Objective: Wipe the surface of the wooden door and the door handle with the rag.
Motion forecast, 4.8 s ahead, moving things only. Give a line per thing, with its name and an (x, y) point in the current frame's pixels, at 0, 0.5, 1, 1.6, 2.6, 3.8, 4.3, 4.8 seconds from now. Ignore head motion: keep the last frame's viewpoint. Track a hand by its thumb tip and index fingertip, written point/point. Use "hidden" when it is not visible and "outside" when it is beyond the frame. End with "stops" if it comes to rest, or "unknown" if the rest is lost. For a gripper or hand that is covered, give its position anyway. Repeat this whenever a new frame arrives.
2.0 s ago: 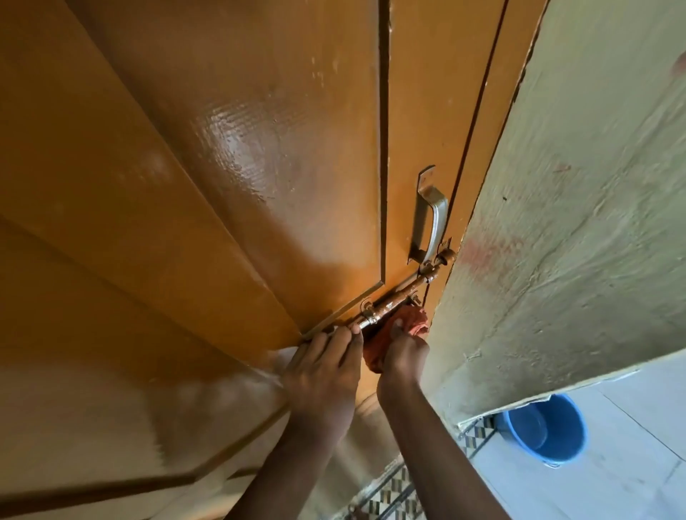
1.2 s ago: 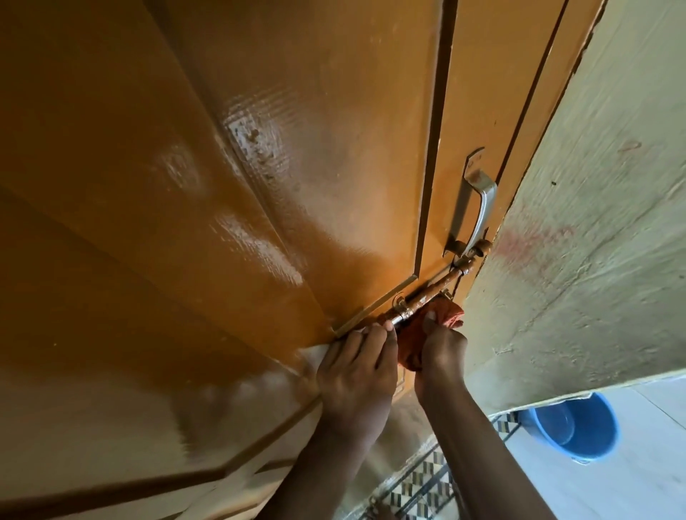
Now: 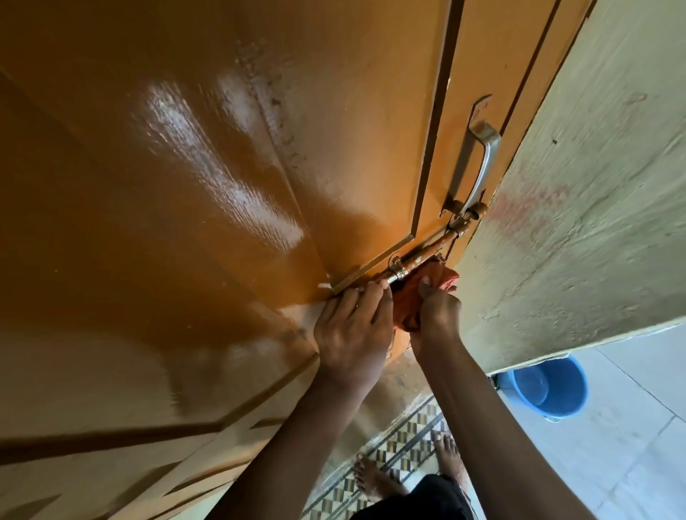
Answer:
orange rag: (421, 291) (437, 307) (477, 315) (451, 244) (447, 251) (393, 292) (439, 276) (508, 271)
left hand: (370, 282)/(369, 281) (374, 286)/(376, 284) (377, 286)/(378, 285) (378, 288)/(378, 285) (378, 304)/(382, 288) (363, 311)/(356, 311) (367, 303)/(361, 294) (364, 307)/(363, 292)
right hand: (421, 278)/(418, 278) (440, 300)/(436, 299) (486, 307)/(488, 306) (423, 276)/(410, 270) (464, 277)/(459, 236) (408, 329)/(381, 290) (461, 291)/(442, 267) (507, 269)/(512, 264)

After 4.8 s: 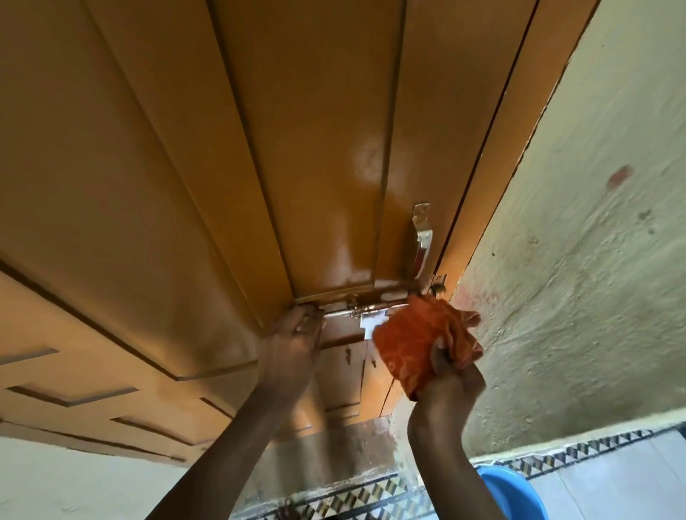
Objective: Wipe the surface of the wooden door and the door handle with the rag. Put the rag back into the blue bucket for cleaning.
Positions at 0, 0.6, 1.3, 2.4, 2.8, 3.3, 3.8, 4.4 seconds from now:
orange rag: (424, 339) (369, 346) (375, 369) outside outside outside outside (548, 511)
left hand: (314, 326)/(317, 313) (323, 328)/(331, 323) (305, 345)/(311, 328) outside outside outside outside outside/(533, 504)
right hand: (426, 338)/(427, 333) (374, 358)/(372, 336) (381, 355)/(384, 348) outside outside outside outside (565, 516)/(556, 496)

